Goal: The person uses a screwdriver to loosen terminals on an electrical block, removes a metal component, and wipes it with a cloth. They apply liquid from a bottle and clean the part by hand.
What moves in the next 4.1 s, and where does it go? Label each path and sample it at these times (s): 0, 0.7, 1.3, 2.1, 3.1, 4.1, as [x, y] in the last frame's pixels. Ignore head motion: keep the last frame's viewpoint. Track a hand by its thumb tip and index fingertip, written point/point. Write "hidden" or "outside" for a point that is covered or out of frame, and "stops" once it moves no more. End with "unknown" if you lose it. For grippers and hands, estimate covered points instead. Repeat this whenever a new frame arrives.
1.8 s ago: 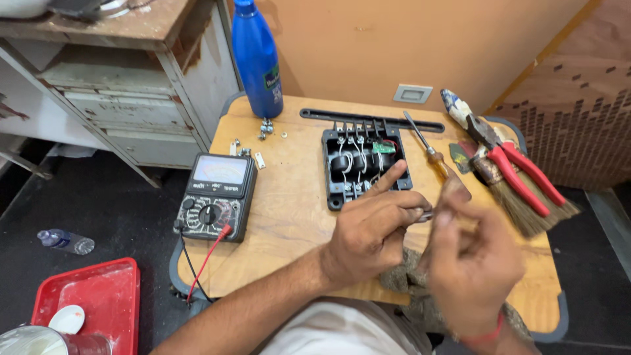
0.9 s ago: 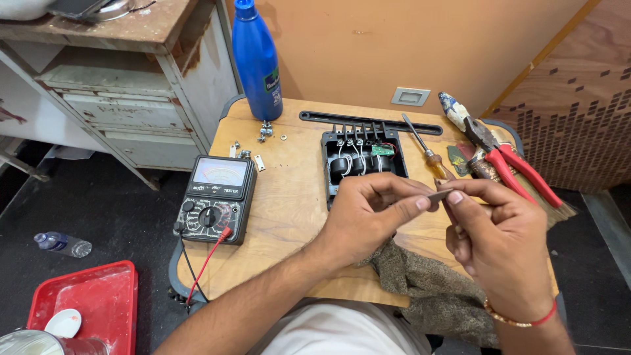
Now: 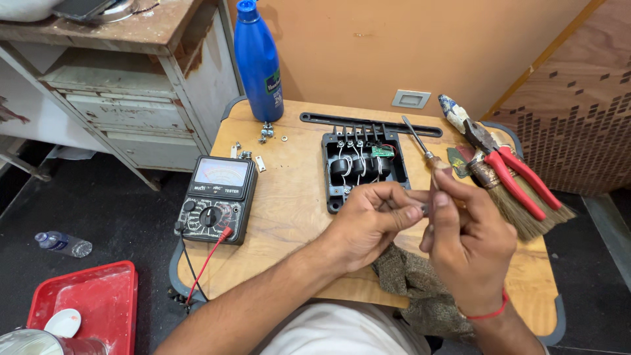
small flat metal strip: [423, 209] [417, 200] [412, 200] [415, 203] [414, 200] [422, 193]
folded reddish sandpaper: [437, 192] [426, 195] [420, 195] [428, 191] [427, 195] [415, 206]
left hand: [415, 208]/[411, 208] [412, 207]/[408, 204] [408, 204]/[404, 199] [408, 205]/[405, 205] [405, 197]/[402, 200] [402, 201]/[401, 202]
right hand: [437, 201]/[435, 179] [427, 210]/[427, 185] [425, 211]/[421, 186] [430, 207]/[425, 182] [434, 213]/[427, 191] [425, 215]/[419, 194]

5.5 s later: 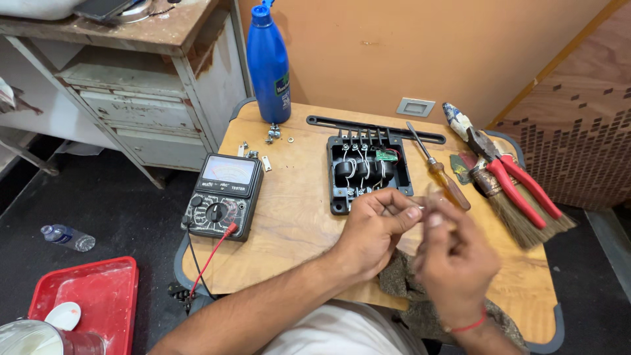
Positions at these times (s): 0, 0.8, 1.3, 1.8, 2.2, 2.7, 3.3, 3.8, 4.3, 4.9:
small flat metal strip: [421, 208] [436, 208] [441, 213] [439, 204] [432, 213] [430, 214] [423, 208] [424, 209] [430, 210] [433, 216]
folded reddish sandpaper: [432, 205] [464, 186] [478, 195] [465, 191] [445, 208] [442, 209] [437, 214] [435, 230] [441, 228] [426, 224]
left hand: [416, 212]/[416, 211] [420, 206]/[422, 206] [430, 211]/[432, 215] [427, 210]/[429, 201] [423, 219]/[429, 211] [419, 220]/[424, 213] [414, 214]/[419, 209] [415, 212]/[418, 208] [420, 218]/[429, 209] [420, 222]/[427, 213]
right hand: [434, 218]/[432, 199] [473, 187]/[476, 164] [457, 213]/[467, 210] [474, 208]/[467, 201] [460, 208]/[443, 191] [449, 214]/[444, 189] [445, 216]/[436, 194] [444, 231]/[437, 208] [448, 230]/[441, 205] [426, 232]/[423, 206]

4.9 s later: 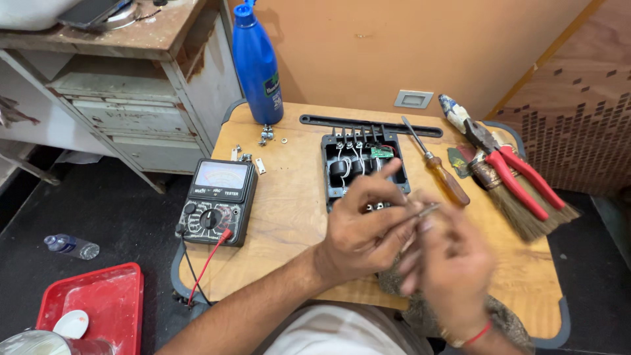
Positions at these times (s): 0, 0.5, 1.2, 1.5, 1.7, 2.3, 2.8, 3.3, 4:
small flat metal strip: [426, 211] [424, 213] [421, 209] [420, 208] [425, 214] [417, 205] [417, 196] [406, 196] [409, 185]
folded reddish sandpaper: [421, 219] [439, 205] [431, 213] [431, 220] [440, 211] [425, 225] [462, 187] [418, 193] [400, 210]
left hand: [414, 218]/[419, 209] [415, 216]/[420, 209] [418, 217]/[421, 209] [415, 217]/[418, 207] [418, 217]/[423, 211] [412, 210]/[418, 202] [403, 197]/[403, 195] [404, 201]/[409, 201] [390, 183]/[400, 186]
right hand: [422, 227]/[418, 201] [447, 212]/[437, 184] [444, 217]/[429, 191] [444, 221]/[429, 195] [449, 215]/[436, 188] [440, 222]/[427, 197] [474, 181]/[466, 158] [425, 207]/[424, 180] [405, 222]/[402, 198]

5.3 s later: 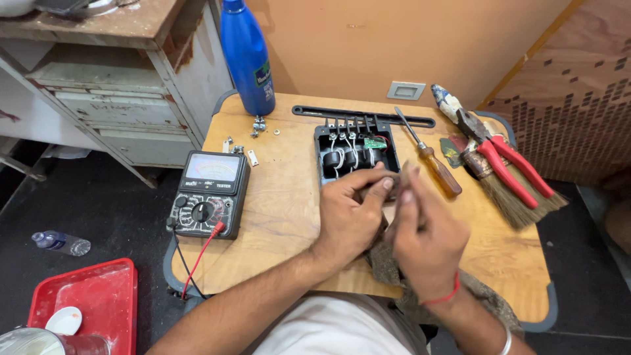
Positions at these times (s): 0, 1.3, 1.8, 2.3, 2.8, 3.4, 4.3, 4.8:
small flat metal strip: [393, 182] [384, 184] [369, 197] [390, 228] [389, 221] [389, 212] [384, 202] [390, 218]
folded reddish sandpaper: [406, 184] [422, 188] [411, 182] stops
grey-brown cloth rag: [419, 291] [419, 291] [409, 282] [403, 273] [405, 274] [406, 272] [414, 281] [415, 278]
left hand: [388, 181]/[395, 175] [374, 183]/[383, 188] [355, 198]/[362, 195] [385, 229]/[388, 223] [403, 245]/[407, 221] [388, 217]/[386, 207] [371, 201]/[374, 206] [383, 212]/[383, 213]
right hand: [407, 193]/[410, 167] [424, 202]/[425, 179] [370, 234]/[377, 210] [404, 232]/[390, 208] [405, 219]/[409, 219] [411, 214]/[419, 209] [409, 237]/[422, 221] [399, 227]/[395, 224]

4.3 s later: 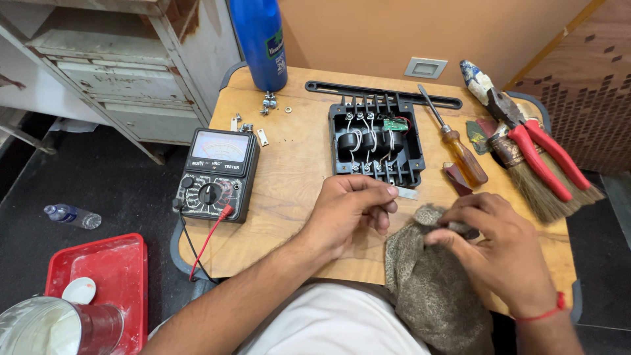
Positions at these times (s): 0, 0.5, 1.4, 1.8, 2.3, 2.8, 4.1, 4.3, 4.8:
small flat metal strip: [404, 193] [410, 212] [405, 193] [405, 187] [405, 185] [399, 178] stops
grey-brown cloth rag: [434, 281] [429, 260] stops
small terminal screw with washer: [265, 111] [265, 111] [265, 111] [265, 111] [265, 111] [265, 111] [305, 108] [361, 144] [399, 197]
left hand: [389, 192]/[392, 198] [402, 205]/[401, 206] [392, 205]/[395, 161] [396, 201]/[392, 166] [395, 198]/[393, 166] [399, 190]/[392, 164] [304, 110]/[302, 110] [351, 146]/[354, 139] [388, 207]/[390, 194]
right hand: [430, 234]/[446, 216] [418, 220]/[413, 217] [407, 200]/[401, 216] [406, 189]/[403, 205] [407, 189]/[402, 207] [428, 189]/[433, 184] [416, 191]/[417, 180] [416, 186]/[419, 168] [410, 207]/[411, 185]

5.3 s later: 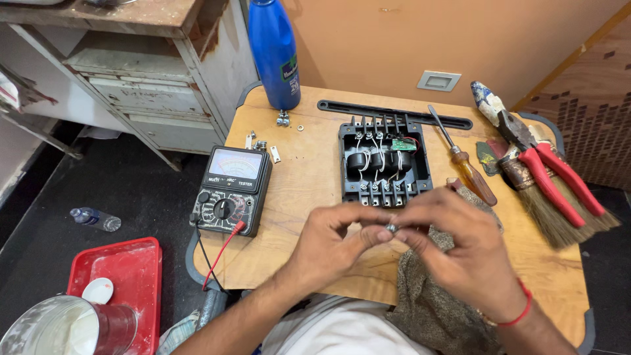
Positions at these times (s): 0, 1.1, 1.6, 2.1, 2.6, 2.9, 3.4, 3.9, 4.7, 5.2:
small terminal screw with washer: [391, 228] [348, 206] [332, 171] [327, 170] [350, 178] [373, 181] [377, 180] [372, 177] [291, 141] [297, 142]
blue plastic bottle: [275, 55] [275, 55] [275, 55] [275, 46] [417, 123] [448, 150] [453, 140] [447, 144] [351, 39] [280, 35]
left hand: [387, 237]/[390, 224] [345, 216]/[352, 207] [329, 183]/[331, 176] [323, 178]/[325, 171] [346, 190]/[344, 179] [369, 192]/[367, 181] [373, 191]/[370, 181] [367, 191]/[364, 180] [278, 139]/[286, 165] [286, 150]/[295, 139]
right hand: [402, 234]/[401, 219] [351, 209]/[347, 196] [318, 86]/[332, 38] [261, 75]/[274, 8] [403, 153]/[379, 96] [444, 181]/[413, 127] [451, 169]/[404, 126] [439, 175]/[409, 111] [324, 80]/[335, 4] [254, 61]/outside

